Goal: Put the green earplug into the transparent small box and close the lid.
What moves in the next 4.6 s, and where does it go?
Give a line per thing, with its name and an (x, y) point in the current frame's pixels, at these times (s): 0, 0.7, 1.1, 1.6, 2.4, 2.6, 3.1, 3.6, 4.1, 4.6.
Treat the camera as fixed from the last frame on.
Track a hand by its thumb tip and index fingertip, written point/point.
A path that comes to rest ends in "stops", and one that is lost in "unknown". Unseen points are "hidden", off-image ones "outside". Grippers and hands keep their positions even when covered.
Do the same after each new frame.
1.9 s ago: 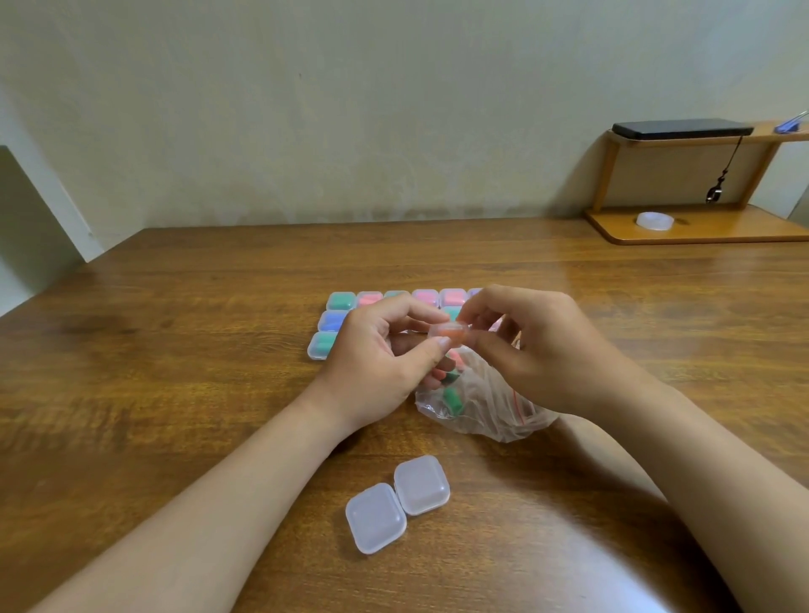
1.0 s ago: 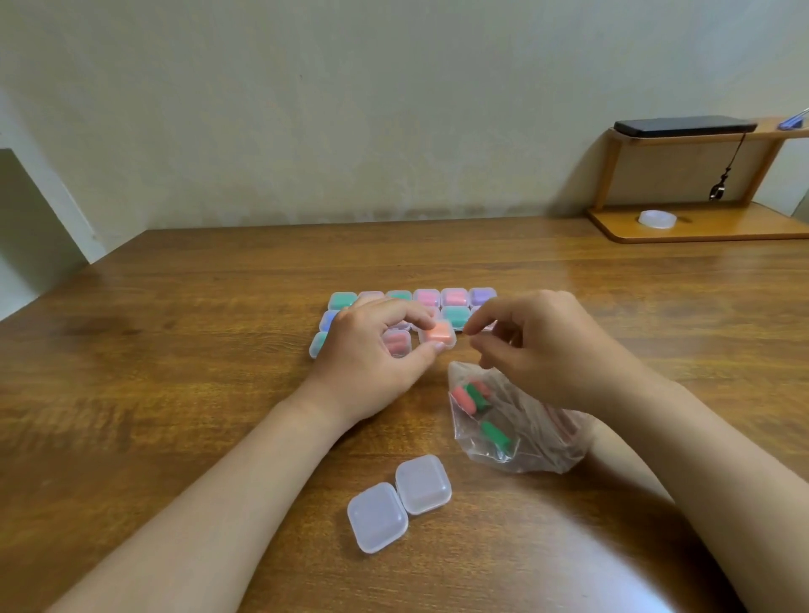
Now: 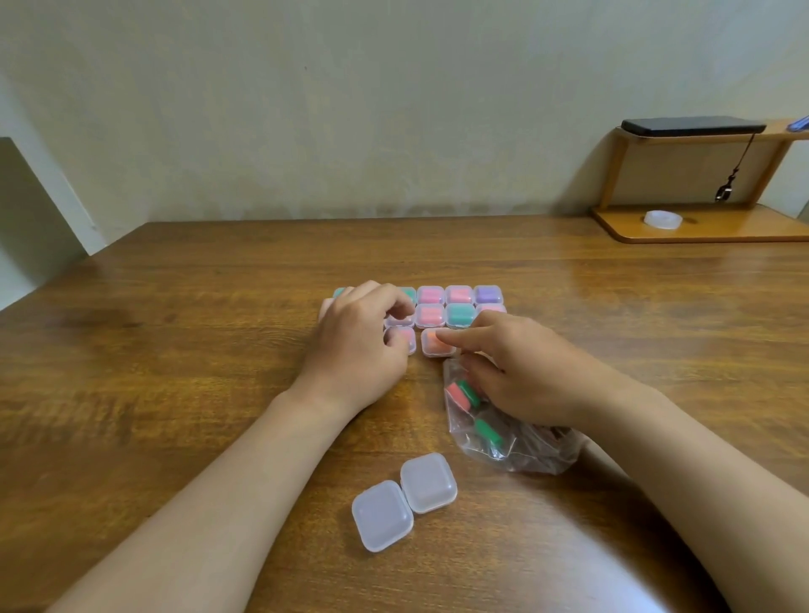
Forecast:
clear plastic zip bag: (508, 427) (507, 429) (510, 416) (508, 397) (468, 352) (473, 359) (481, 369) (495, 328) (501, 315) (490, 319)
green foam earplug: (469, 393) (468, 393) (464, 395) (452, 401) (430, 365) (428, 364) (430, 365) (445, 318) (464, 292) (479, 303)
green foam earplug: (488, 432) (487, 434) (484, 434) (482, 446) (467, 405) (461, 406) (449, 417) (439, 368) (452, 335) (466, 341)
pink foam earplug: hidden hidden (471, 385) (456, 388) (431, 349) (435, 349) (441, 353) (450, 300) (469, 278) (468, 291)
pink foam earplug: (458, 397) (455, 398) (452, 400) (444, 413) (426, 379) (421, 377) (421, 378) (431, 326) (449, 294) (455, 305)
left hand: (389, 332)/(409, 315) (397, 331)/(417, 304) (412, 331)/(424, 311) (457, 338)/(460, 322) (431, 304)/(434, 293) (439, 307)/(441, 296) (454, 313)/(444, 296) (440, 282)/(418, 259) (452, 324)/(455, 301) (460, 336)/(461, 325)
right hand: (458, 349)/(428, 327) (456, 352)/(422, 322) (495, 317)/(459, 305) (534, 272)/(502, 264) (505, 310)/(513, 314) (494, 317)/(483, 352) (491, 319)/(487, 369) (518, 297)/(471, 302) (510, 330)/(502, 338) (478, 336)/(497, 349)

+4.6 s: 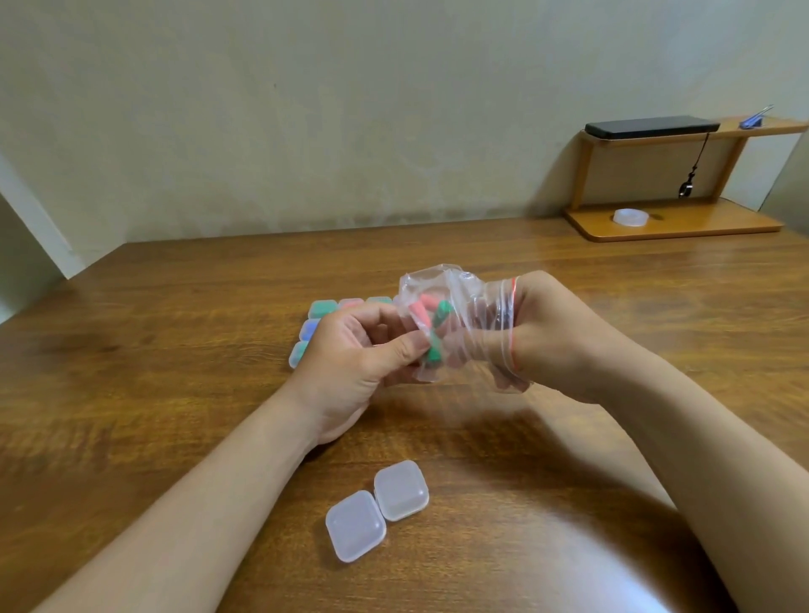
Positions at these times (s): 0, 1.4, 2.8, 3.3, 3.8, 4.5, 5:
clear plastic zip bag: (458, 326) (440, 360) (453, 384) (465, 400) (493, 421) stops
small clear hinged box: (401, 490) (401, 490) (401, 490) (401, 490) (404, 489) (492, 363) (487, 342)
green foam earplug: (442, 312) (467, 368) (444, 398) (508, 346) (507, 361) (535, 375) (538, 361)
green foam earplug: (434, 349) (417, 404) (420, 432) (427, 437) stops
pink foam earplug: (430, 301) (387, 334) hidden hidden (383, 393) hidden hidden
pink foam earplug: (420, 315) (378, 349) hidden hidden hidden hidden hidden
left hand: (427, 344)/(427, 334) (370, 314)/(378, 371) (423, 378)/(392, 411) (406, 425)/(385, 439) (424, 511)/(427, 468) (524, 387)/(505, 331) (483, 364)/(498, 313)
right hand: (444, 344)/(462, 356) (480, 368)/(472, 368) (460, 396)/(443, 395) (524, 343)/(508, 347) (529, 359)/(507, 361) (531, 351)/(519, 346) (517, 331)/(499, 317)

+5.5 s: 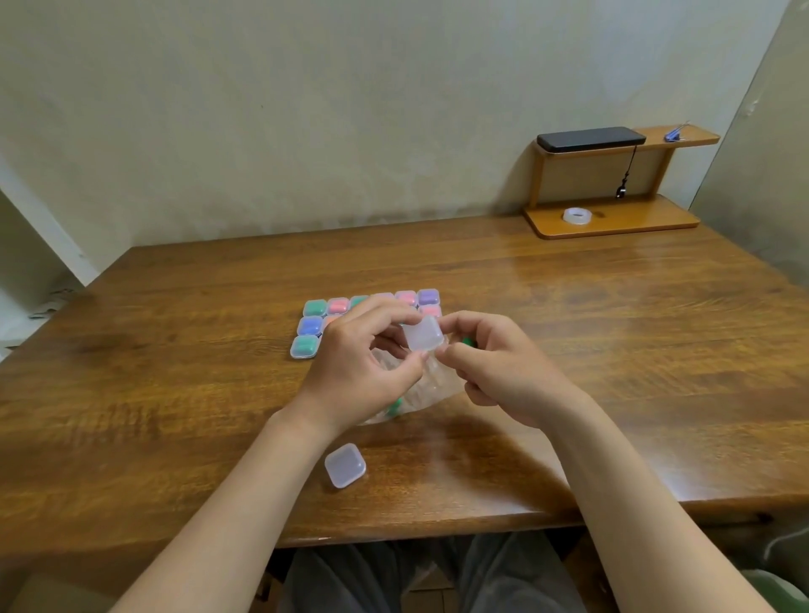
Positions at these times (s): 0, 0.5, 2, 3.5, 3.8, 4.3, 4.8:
clear plastic zip bag: (423, 386) (423, 386) (423, 386) (391, 389) (387, 388) (385, 396) (381, 394)
small clear hinged box: (423, 335) (419, 343) (398, 341) (364, 369) (360, 369) (354, 367) (350, 367)
green foam earplug: (468, 341) (458, 349) hidden (366, 378) (363, 376) (359, 375) (356, 375)
green foam earplug: (394, 407) (394, 407) (394, 407) (394, 407) (394, 407) (366, 410) (371, 413)
left hand: (422, 351)/(424, 317) (416, 339)/(413, 323) (390, 346)/(388, 308) (361, 373)/(360, 344) (358, 372)/(360, 349) (352, 372)/(352, 349) (349, 373)/(350, 351)
right hand: (436, 346)/(419, 340) (437, 358)/(418, 348) (390, 353)/(404, 347) (390, 361)/(400, 401) (387, 340)/(385, 400) (393, 411)/(385, 406) (382, 401)/(407, 409)

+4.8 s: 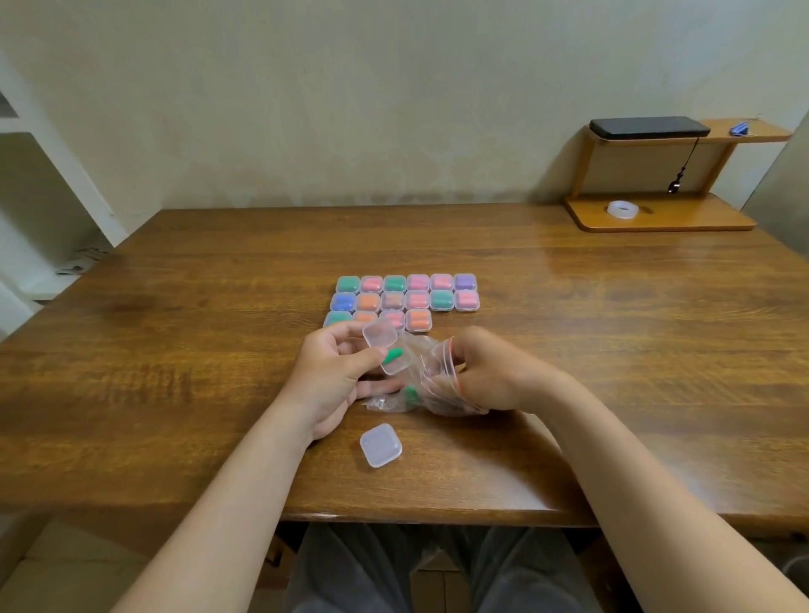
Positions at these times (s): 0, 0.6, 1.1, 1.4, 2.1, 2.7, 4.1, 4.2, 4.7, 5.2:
clear plastic zip bag: (427, 377) (419, 378) (422, 377) (423, 378) (429, 377) (441, 372) (444, 394) stops
small clear hinged box: (387, 348) (389, 349) (389, 349) (388, 348) (389, 350) (389, 348) (419, 336) (418, 337) (422, 332) (434, 330)
green foam earplug: (393, 355) (395, 356) (394, 357) (394, 357) (395, 358) (395, 357) (424, 347) (423, 348) (426, 339) (434, 329)
green foam earplug: (411, 396) (402, 393) (413, 386) (410, 393) (423, 387) (469, 364) (429, 354) (428, 355) (432, 345) (439, 335)
left hand: (387, 353)/(387, 331) (388, 355)/(388, 332) (387, 356)/(388, 333) (388, 357)/(387, 333) (389, 358)/(388, 335) (389, 356)/(386, 333) (418, 339)/(420, 321) (416, 340)/(418, 321) (416, 332)/(421, 310) (424, 345)/(431, 317)
right hand: (420, 385)/(444, 395) (399, 396)/(426, 397) (414, 390)/(432, 398) (412, 392)/(429, 399) (443, 389)/(444, 394) (482, 368)/(470, 359) (439, 346)/(428, 336) (439, 346)/(426, 336) (445, 348)/(438, 333) (455, 335)/(455, 311)

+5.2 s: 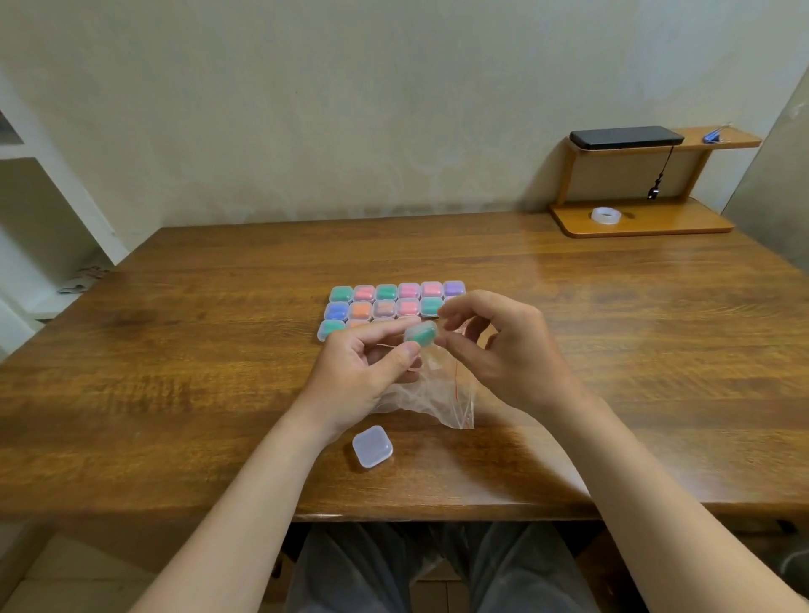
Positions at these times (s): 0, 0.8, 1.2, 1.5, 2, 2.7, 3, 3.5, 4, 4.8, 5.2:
clear plastic zip bag: (430, 389) (430, 389) (430, 389) (432, 378) (419, 378) (418, 377) (418, 376) (409, 378) (434, 412) stops
small clear hinged box: (421, 334) (421, 337) (434, 318) (445, 321) (437, 326) stops
small clear hinged box: (372, 446) (372, 446) (372, 446) (372, 446) (372, 446) (372, 446) (372, 446) (372, 446) (371, 446) (431, 357) (439, 354)
green foam earplug: (421, 332) (421, 336) (435, 316) (445, 318) (437, 324) stops
green foam earplug: (425, 337) (424, 341) (436, 321) (446, 323) (438, 329) stops
left hand: (412, 348)/(418, 322) (409, 344)/(418, 319) (417, 343)/(418, 305) (411, 366)/(420, 355) (398, 371)/(408, 369) (397, 371)/(405, 371) (397, 370)/(405, 369) (388, 366)/(391, 362) (395, 465)/(393, 418) (441, 372)/(431, 329) (433, 363)/(436, 348)
right hand: (440, 338)/(440, 315) (436, 345)/(427, 321) (447, 323)/(442, 305) (453, 324)/(452, 308) (450, 329)/(444, 315) (446, 329)/(439, 314) (449, 327)/(441, 312) (452, 321)/(442, 315) (456, 335)/(444, 327) (446, 359)/(438, 345) (441, 364)/(432, 338)

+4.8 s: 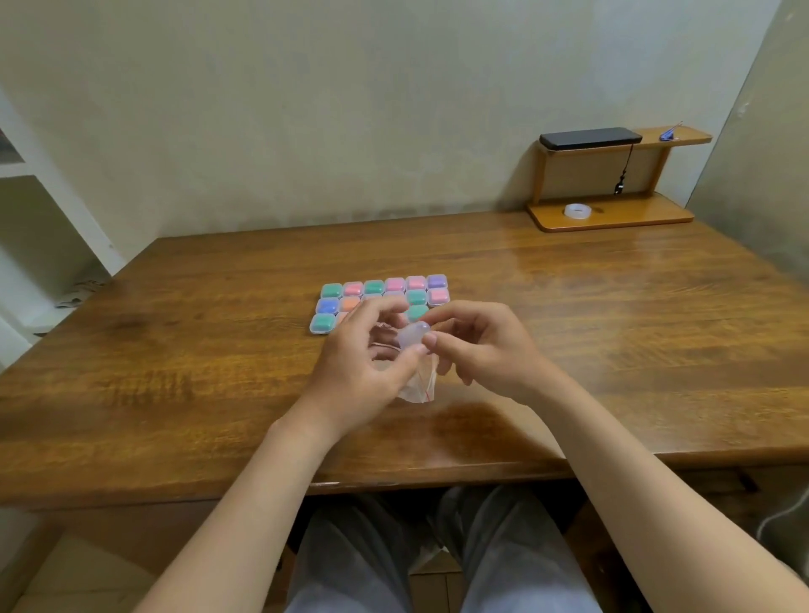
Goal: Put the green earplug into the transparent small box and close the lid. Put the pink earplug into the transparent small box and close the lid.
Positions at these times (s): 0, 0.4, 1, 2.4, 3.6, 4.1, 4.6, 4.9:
clear plastic zip bag: (417, 379) (417, 379) (417, 379) (376, 355) (400, 373) stops
small clear hinged box: (412, 335) (420, 334) (416, 341) (333, 351) (362, 355) (367, 352) (368, 353) (371, 356)
pink foam earplug: hidden hidden hidden (350, 350) (380, 365) (389, 364) stops
pink foam earplug: hidden hidden hidden (342, 361) (375, 379) (386, 380) stops
left hand: (421, 347)/(411, 309) (414, 341)/(416, 328) (396, 319)/(406, 320) (328, 340)/(327, 321) (360, 349)/(362, 328) (368, 349)/(367, 325) (371, 350)/(368, 325) (374, 353)/(371, 327)
right hand: (425, 336)/(418, 325) (422, 342)/(413, 318) (430, 365)/(406, 314) (405, 347)/(395, 351) (403, 369)/(397, 363) (396, 379)/(408, 378) (394, 371)/(398, 374) (390, 371)/(394, 372)

